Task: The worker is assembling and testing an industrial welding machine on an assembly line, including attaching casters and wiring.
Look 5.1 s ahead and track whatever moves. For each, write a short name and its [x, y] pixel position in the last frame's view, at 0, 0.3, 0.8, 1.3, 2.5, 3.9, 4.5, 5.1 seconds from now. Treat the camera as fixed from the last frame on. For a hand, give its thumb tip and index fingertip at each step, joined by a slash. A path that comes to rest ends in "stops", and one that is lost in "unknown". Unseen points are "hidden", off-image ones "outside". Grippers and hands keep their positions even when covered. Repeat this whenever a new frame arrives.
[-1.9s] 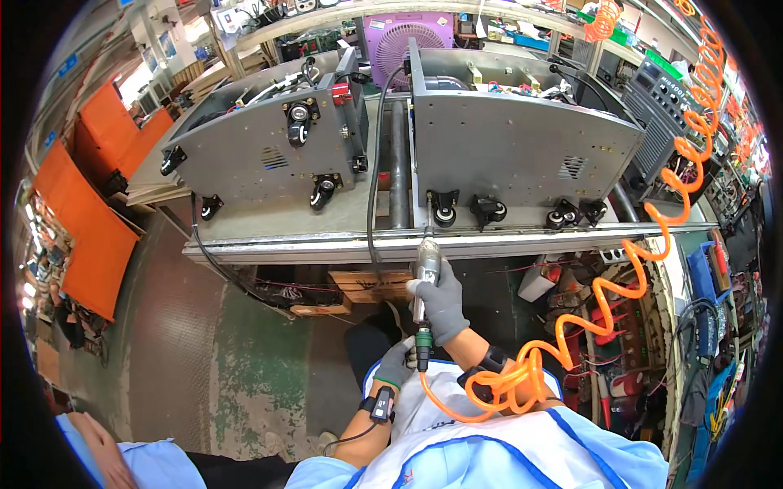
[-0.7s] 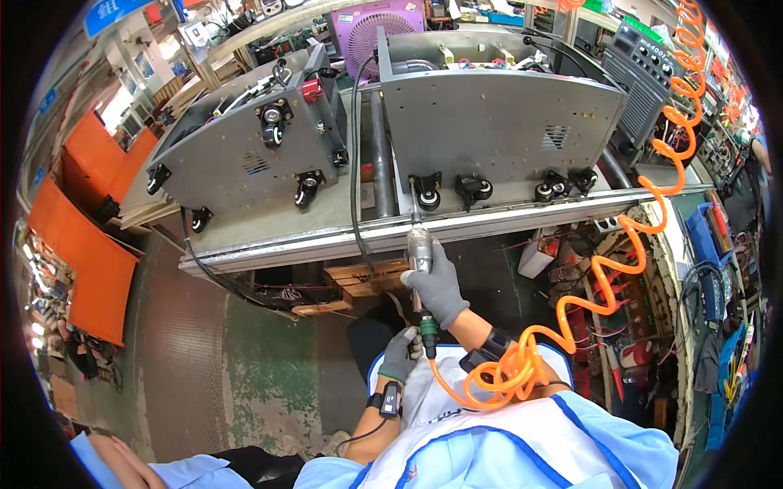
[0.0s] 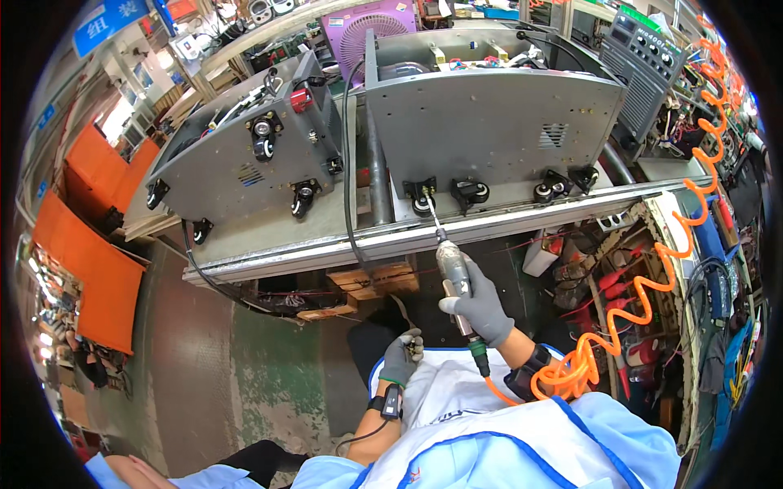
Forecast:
silver pneumatic screwdriver: [456, 281] [463, 267] [461, 265] [449, 267] [646, 326] [609, 313] [558, 309] [536, 305]
thin metal rod: hidden hidden hidden hidden hidden [483, 249] [436, 227] [441, 231]
left hand: [409, 336]/[417, 332] [409, 338]/[417, 334] [408, 339]/[416, 335] [407, 341]/[414, 337] [621, 234]/[615, 247] [493, 264]/[494, 290] [443, 225]/[441, 245] [439, 210]/[442, 234]
right hand: [445, 303]/[455, 252] [451, 284]/[460, 241] [450, 284]/[459, 240] [436, 285]/[454, 241] [625, 355]/[652, 318] [606, 343]/[607, 293] [554, 343]/[552, 290] [536, 340]/[534, 285]

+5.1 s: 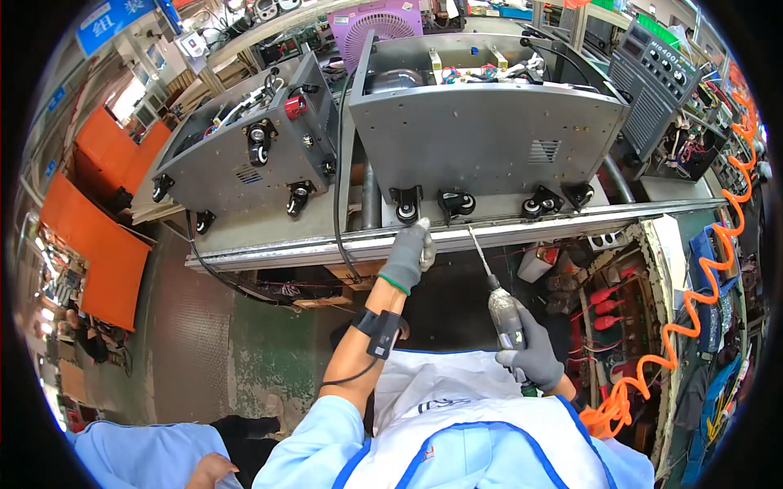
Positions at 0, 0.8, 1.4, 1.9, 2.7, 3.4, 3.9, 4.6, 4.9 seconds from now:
silver pneumatic screwdriver: [507, 323] [467, 273] [428, 272] [431, 271] [430, 264] [428, 263] [435, 286] [442, 335] [442, 333]
thin metal rod: [425, 238] [399, 257] [378, 302] [382, 313] [379, 235] [372, 251] [380, 261] [376, 252] [374, 250]
handful of brass screws: hidden hidden hidden hidden hidden [379, 270] [385, 274] [392, 280] [395, 278]
left hand: [425, 218]/[425, 242] [408, 271]/[406, 297] [383, 303]/[388, 318] [389, 323]/[398, 312] [382, 250]/[389, 258] [378, 256]/[389, 249] [386, 255]/[399, 251] [385, 255]/[395, 258] [387, 254]/[396, 257]
right hand: [500, 356]/[509, 302] [462, 298]/[467, 249] [414, 288]/[432, 248] [415, 287]/[430, 251] [416, 279]/[423, 249] [417, 277]/[422, 254] [423, 309]/[439, 265] [441, 369]/[440, 321] [439, 365]/[441, 315]

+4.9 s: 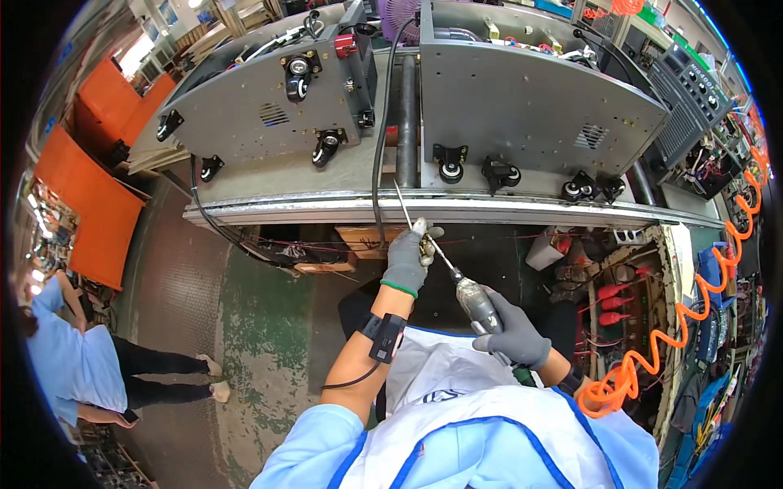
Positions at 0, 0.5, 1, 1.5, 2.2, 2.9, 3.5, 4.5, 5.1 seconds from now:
silver pneumatic screwdriver: [481, 309] [474, 284] [484, 236] [438, 240] [429, 231] [437, 236] [462, 257] [456, 254] [466, 258]
thin metal rod: [406, 214] [400, 211] [407, 254] [409, 287] [410, 302] [401, 189] [412, 181] [413, 176] [417, 185]
left hand: [421, 220]/[429, 225] [411, 216]/[423, 215] [408, 249]/[418, 264] [412, 284]/[416, 301] [412, 307]/[421, 310] [402, 209]/[392, 222] [412, 193]/[400, 205] [423, 180]/[413, 194] [427, 167]/[423, 183]
right hand: [477, 343]/[478, 290] [469, 319]/[476, 263] [483, 259]/[478, 224] [421, 253]/[444, 217] [414, 240]/[433, 208] [418, 257]/[446, 216] [446, 285]/[469, 231] [440, 285]/[460, 232] [453, 289]/[471, 235]

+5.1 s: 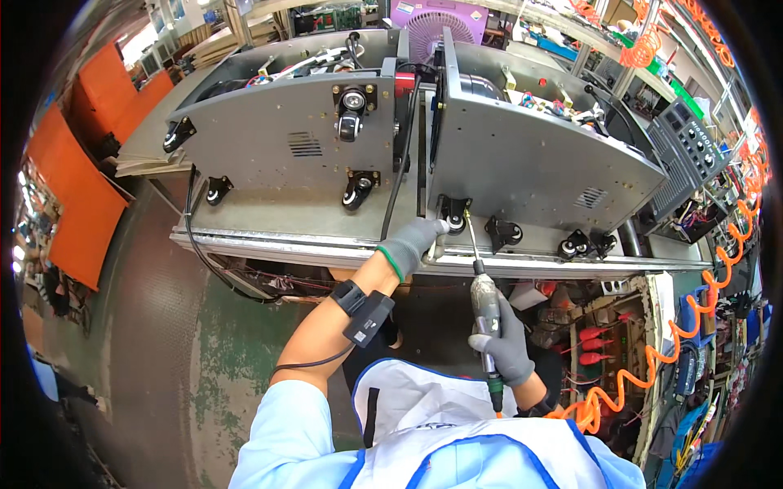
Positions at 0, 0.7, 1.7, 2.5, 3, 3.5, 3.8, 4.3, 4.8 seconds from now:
silver pneumatic screwdriver: [486, 312] [460, 288] [458, 290] [465, 350] [453, 352] [455, 359] stops
thin metal rod: [438, 238] [412, 282] [395, 306] [351, 237] [365, 258] [371, 268] stops
handful of brass screws: hidden hidden hidden [368, 256] [380, 268] [386, 277] [394, 282] [393, 289] [394, 293]
left hand: [448, 220]/[445, 237] [413, 301]/[409, 325] [402, 313]/[414, 328] [358, 237]/[371, 232] [371, 253]/[381, 249] [373, 264]/[387, 257] [384, 274]/[394, 267] [387, 272]/[395, 269] [393, 272]/[399, 271]
right hand: [475, 341]/[488, 290] [445, 310]/[465, 269] [449, 315]/[455, 279] [465, 388]/[462, 332] [458, 391]/[449, 331] [463, 399]/[447, 341] [464, 398]/[448, 347] [460, 400]/[455, 344] [467, 393]/[454, 341]

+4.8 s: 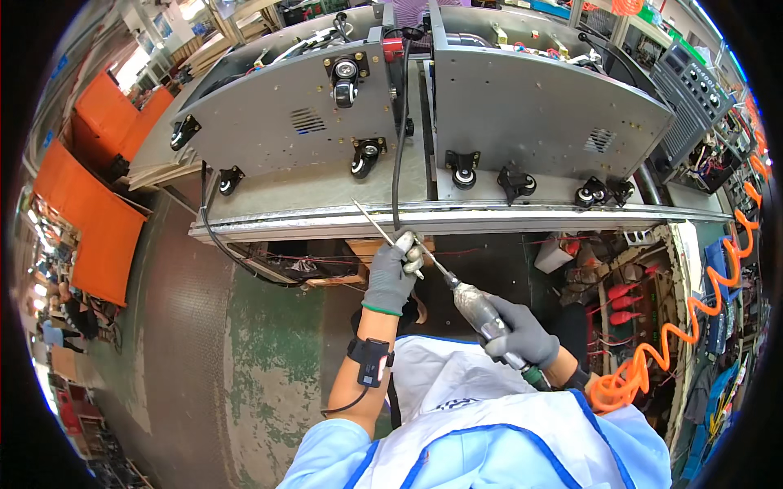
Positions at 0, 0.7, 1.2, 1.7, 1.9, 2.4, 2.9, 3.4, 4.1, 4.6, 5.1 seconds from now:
silver pneumatic screwdriver: [481, 314] [472, 241] [453, 242] [450, 239] [451, 237] [445, 237] [439, 274] [643, 369] [631, 358] [582, 316] [566, 320]
thin metal rod: [388, 238] [400, 280] [387, 291] [395, 289] [389, 292] [386, 305] [532, 294] [643, 274] hidden hidden hidden
handful of brass screws: [410, 256] hidden hidden hidden hidden hidden hidden hidden [621, 270] [544, 232] [525, 241]
left hand: [407, 235]/[413, 233] [409, 278]/[421, 272] [399, 296]/[410, 291] [404, 299]/[419, 299] [398, 299]/[413, 301] [397, 308]/[410, 312] [392, 296]/[405, 299] [652, 265]/[649, 279] [630, 254]/[635, 261] [548, 209]/[554, 210] [530, 219]/[537, 225]
right hand: [490, 349]/[474, 298] [463, 258]/[465, 231] [440, 257]/[452, 226] [438, 248]/[446, 225] [438, 247]/[446, 222] [431, 251]/[441, 223] [429, 301]/[430, 253] [625, 385]/[644, 363] [615, 384]/[634, 346] [581, 354]/[578, 302] [563, 351]/[563, 299]

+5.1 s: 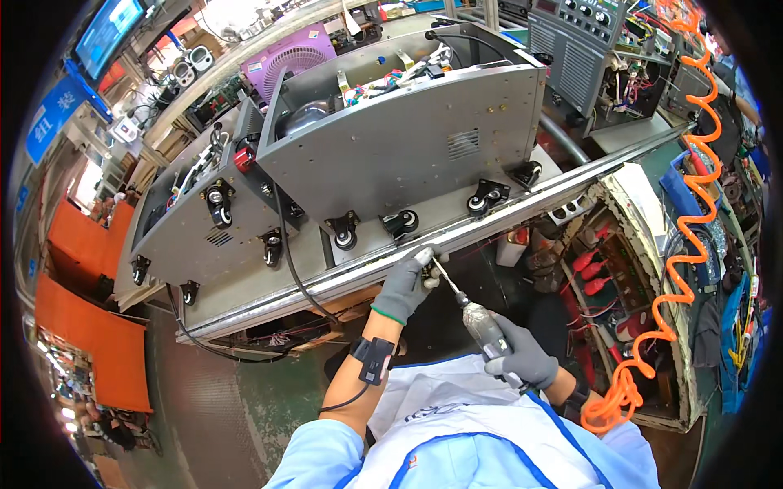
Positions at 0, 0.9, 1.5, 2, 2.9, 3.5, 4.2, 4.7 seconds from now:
silver pneumatic screwdriver: [488, 335] [447, 285] [384, 255] [372, 252] [354, 254] [345, 252] [351, 248] [358, 250]
black swivel caster: [400, 224] [341, 206] [319, 186] [315, 167] [331, 154] [324, 159] [331, 155] [331, 155]
left hand: [425, 249]/[437, 250] [324, 213]/[327, 206] [295, 186]/[297, 182] [290, 163]/[280, 136] [303, 149]/[298, 128] [297, 155]/[290, 134] [285, 173]/[283, 163] [310, 207]/[319, 207]
right hand: [489, 368]/[484, 314] [459, 330]/[437, 268] [381, 292]/[377, 238] [362, 286]/[370, 235] [350, 282]/[357, 245] [333, 280]/[343, 244] [340, 276]/[350, 239] [353, 277]/[359, 239]

